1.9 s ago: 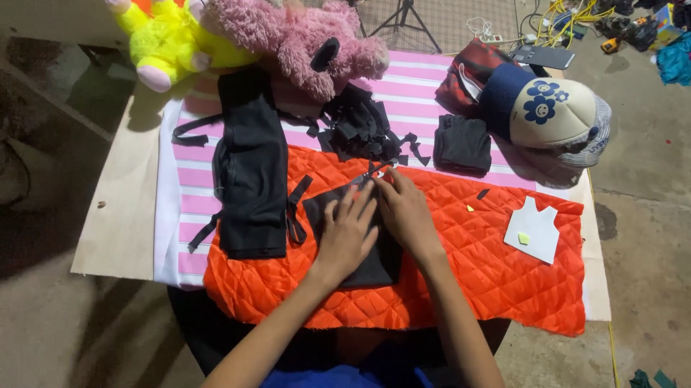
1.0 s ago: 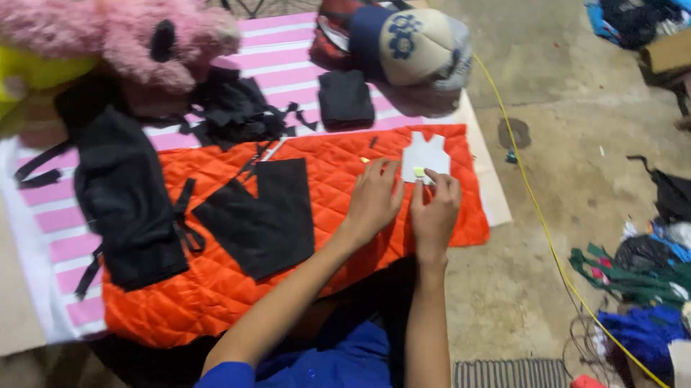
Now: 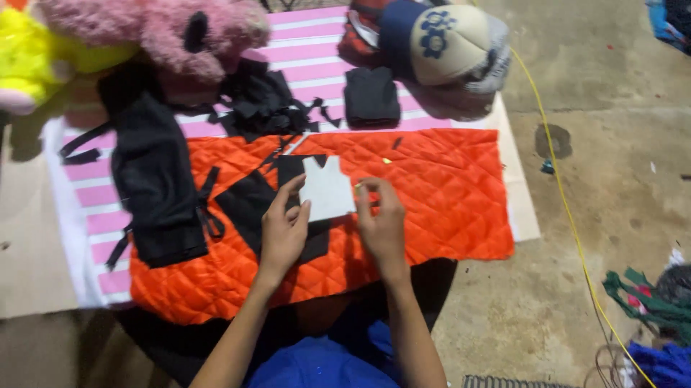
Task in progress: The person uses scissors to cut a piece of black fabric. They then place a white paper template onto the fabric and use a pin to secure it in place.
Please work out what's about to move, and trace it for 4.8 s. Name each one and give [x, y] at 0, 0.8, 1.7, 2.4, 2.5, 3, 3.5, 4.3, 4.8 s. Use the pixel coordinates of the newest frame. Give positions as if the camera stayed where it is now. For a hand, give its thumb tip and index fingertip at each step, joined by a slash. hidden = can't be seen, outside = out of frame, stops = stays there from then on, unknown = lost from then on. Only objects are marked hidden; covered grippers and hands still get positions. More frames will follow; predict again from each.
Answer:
white paper vest template: [327, 190] [295, 205] [292, 190] [297, 197] [299, 194] stops
small thread snip scissors: [289, 149] [289, 149] [285, 154] [269, 145] stops
left hand: [307, 202]/[303, 173] [317, 242]/[292, 200] [315, 242]/[304, 220] [316, 240]/[294, 190] [298, 245]/[290, 188] [299, 242]/[286, 183] [320, 236]/[282, 181] [307, 236]/[275, 178] [309, 239]/[293, 187]
right hand: [359, 188]/[357, 186] [320, 199]/[323, 199] [285, 164]/[291, 160] [301, 206]/[300, 202] [295, 210]/[297, 206] [296, 203]/[298, 202] [322, 203]/[300, 191] [299, 225]/[299, 190] [299, 226]/[298, 189]

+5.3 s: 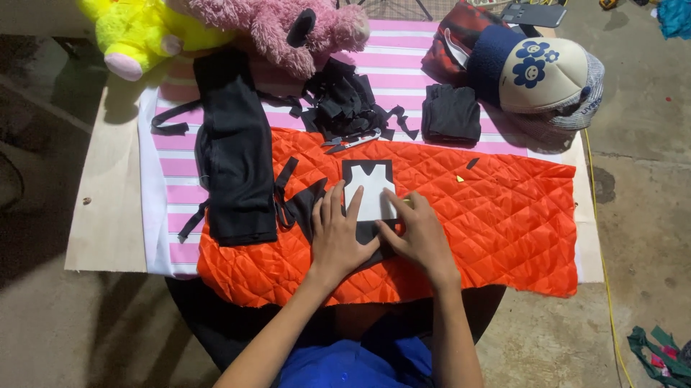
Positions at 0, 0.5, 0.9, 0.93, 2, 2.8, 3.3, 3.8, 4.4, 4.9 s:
left hand: [379, 237]/[362, 186] [385, 232]/[364, 186] [385, 231]/[366, 187] [384, 232]/[366, 187] [373, 217]/[375, 194] [373, 219]/[376, 196] [373, 220]/[377, 196] [374, 222]/[378, 197] [372, 222]/[382, 197] [374, 208]/[380, 197]
right hand: [378, 225]/[385, 192] [391, 215]/[395, 203] [390, 213]/[395, 200] [390, 213]/[393, 199] [389, 216]/[385, 196] [392, 210]/[391, 195] [395, 207]/[392, 196] [394, 208]/[394, 196] [386, 212]/[393, 195] [410, 199]/[398, 181]

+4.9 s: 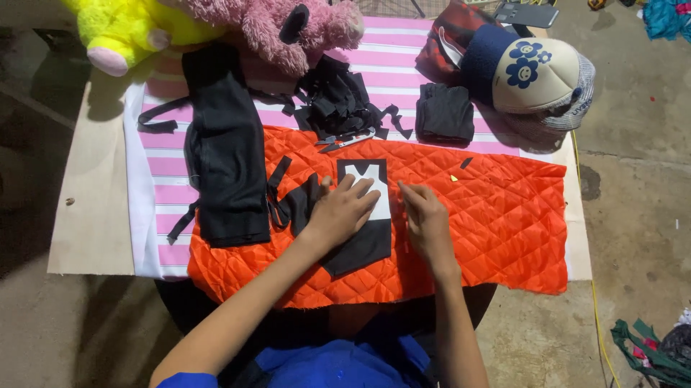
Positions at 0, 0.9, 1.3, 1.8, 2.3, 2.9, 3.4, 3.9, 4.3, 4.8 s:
right hand: [406, 199]/[394, 182] [390, 182]/[383, 177] [389, 182]/[382, 178] [384, 179]/[378, 171] [380, 166]/[377, 161] [396, 170]/[397, 161] [389, 168]/[384, 162] [381, 166]/[379, 160] [379, 162]/[378, 154] [381, 167]/[378, 159]

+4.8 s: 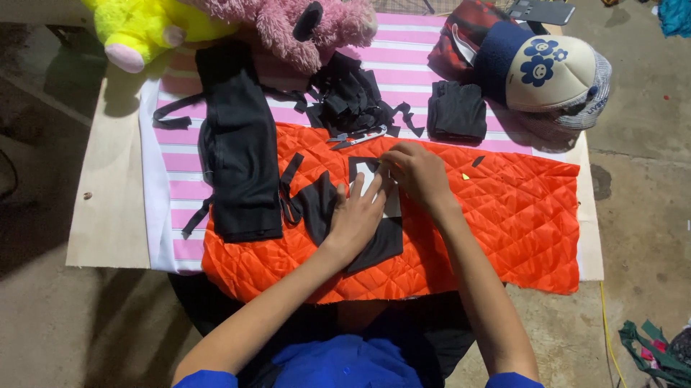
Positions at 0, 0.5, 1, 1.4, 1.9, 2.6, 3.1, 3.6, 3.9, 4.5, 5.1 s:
left hand: [379, 201]/[380, 196] [379, 203]/[385, 186] [378, 204]/[387, 184] [378, 206]/[373, 208] [379, 209]/[378, 192] [378, 207]/[376, 203] [373, 207]/[367, 212] [374, 212]/[383, 193] [371, 212]/[376, 198] [380, 208]/[373, 209] [377, 206]/[369, 214]
right hand: [388, 165]/[385, 158] [398, 164]/[394, 159] [396, 164]/[393, 156] [385, 169]/[376, 166] [382, 168]/[376, 170] [391, 155]/[388, 156] [379, 172]/[381, 171] [374, 165]/[370, 170] [368, 158]/[361, 162] [366, 163]/[362, 160] [357, 162]/[364, 166]

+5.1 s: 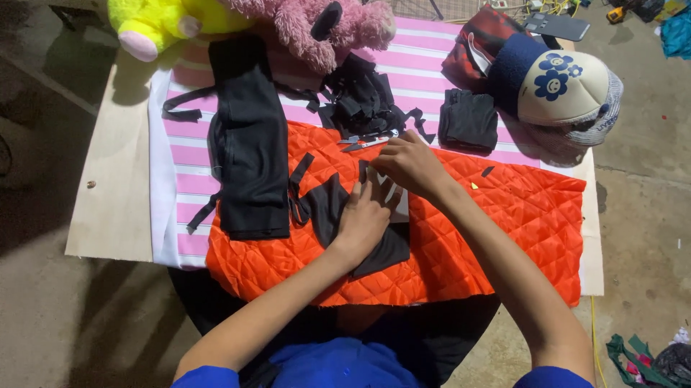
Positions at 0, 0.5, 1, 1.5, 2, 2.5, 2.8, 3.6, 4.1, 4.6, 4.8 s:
left hand: [391, 209]/[382, 217] [384, 215]/[398, 192] [388, 217]/[398, 201] [388, 215]/[395, 207] [380, 214]/[382, 227] [397, 207]/[399, 188] stops
right hand: [373, 163]/[379, 167] [364, 170]/[366, 172] [359, 177]/[369, 185] [377, 181]/[381, 184] [382, 165]/[376, 172] [416, 215]/[411, 205] [389, 224]/[384, 220] [374, 226]/[369, 223] [401, 225]/[397, 223] [432, 228]/[427, 225] [440, 229]/[429, 219]

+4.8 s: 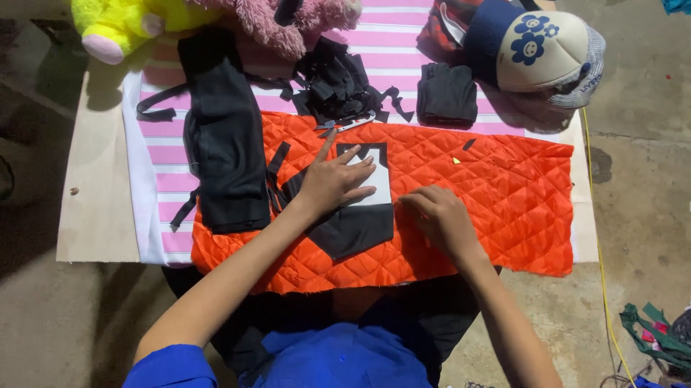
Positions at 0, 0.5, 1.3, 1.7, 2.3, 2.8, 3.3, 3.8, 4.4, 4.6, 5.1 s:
white paper vest template: [367, 178] [367, 178] [364, 178] [409, 167] [456, 165] [432, 168] stops
notched black fabric piece: [344, 207] [344, 207] [344, 207] [344, 207] [344, 207] [344, 207] [344, 207] [344, 213] [339, 210] [341, 209] [330, 203]
small thread snip scissors: [349, 124] [349, 124] [349, 124] [349, 124] [349, 124] [349, 124] [349, 124] [341, 127] [360, 131] [349, 120] [378, 159]
left hand: [377, 189]/[374, 167] [379, 198]/[375, 160] [371, 209]/[344, 161] [372, 210]/[347, 161] [444, 205]/[451, 169] [439, 210]/[435, 179] [401, 202]/[402, 178] [347, 191]/[340, 190] [332, 175]/[336, 158] [339, 178]/[340, 159] [344, 185]/[328, 146]
right hand: [414, 208]/[402, 199] [410, 190]/[399, 180] [374, 184]/[390, 180] [430, 175]/[435, 173] [475, 171]/[474, 167] [467, 182]/[470, 175] [417, 175]/[421, 165] [349, 130]/[337, 122] [374, 137]/[370, 128] [350, 128]/[352, 120] [376, 166]/[366, 164]

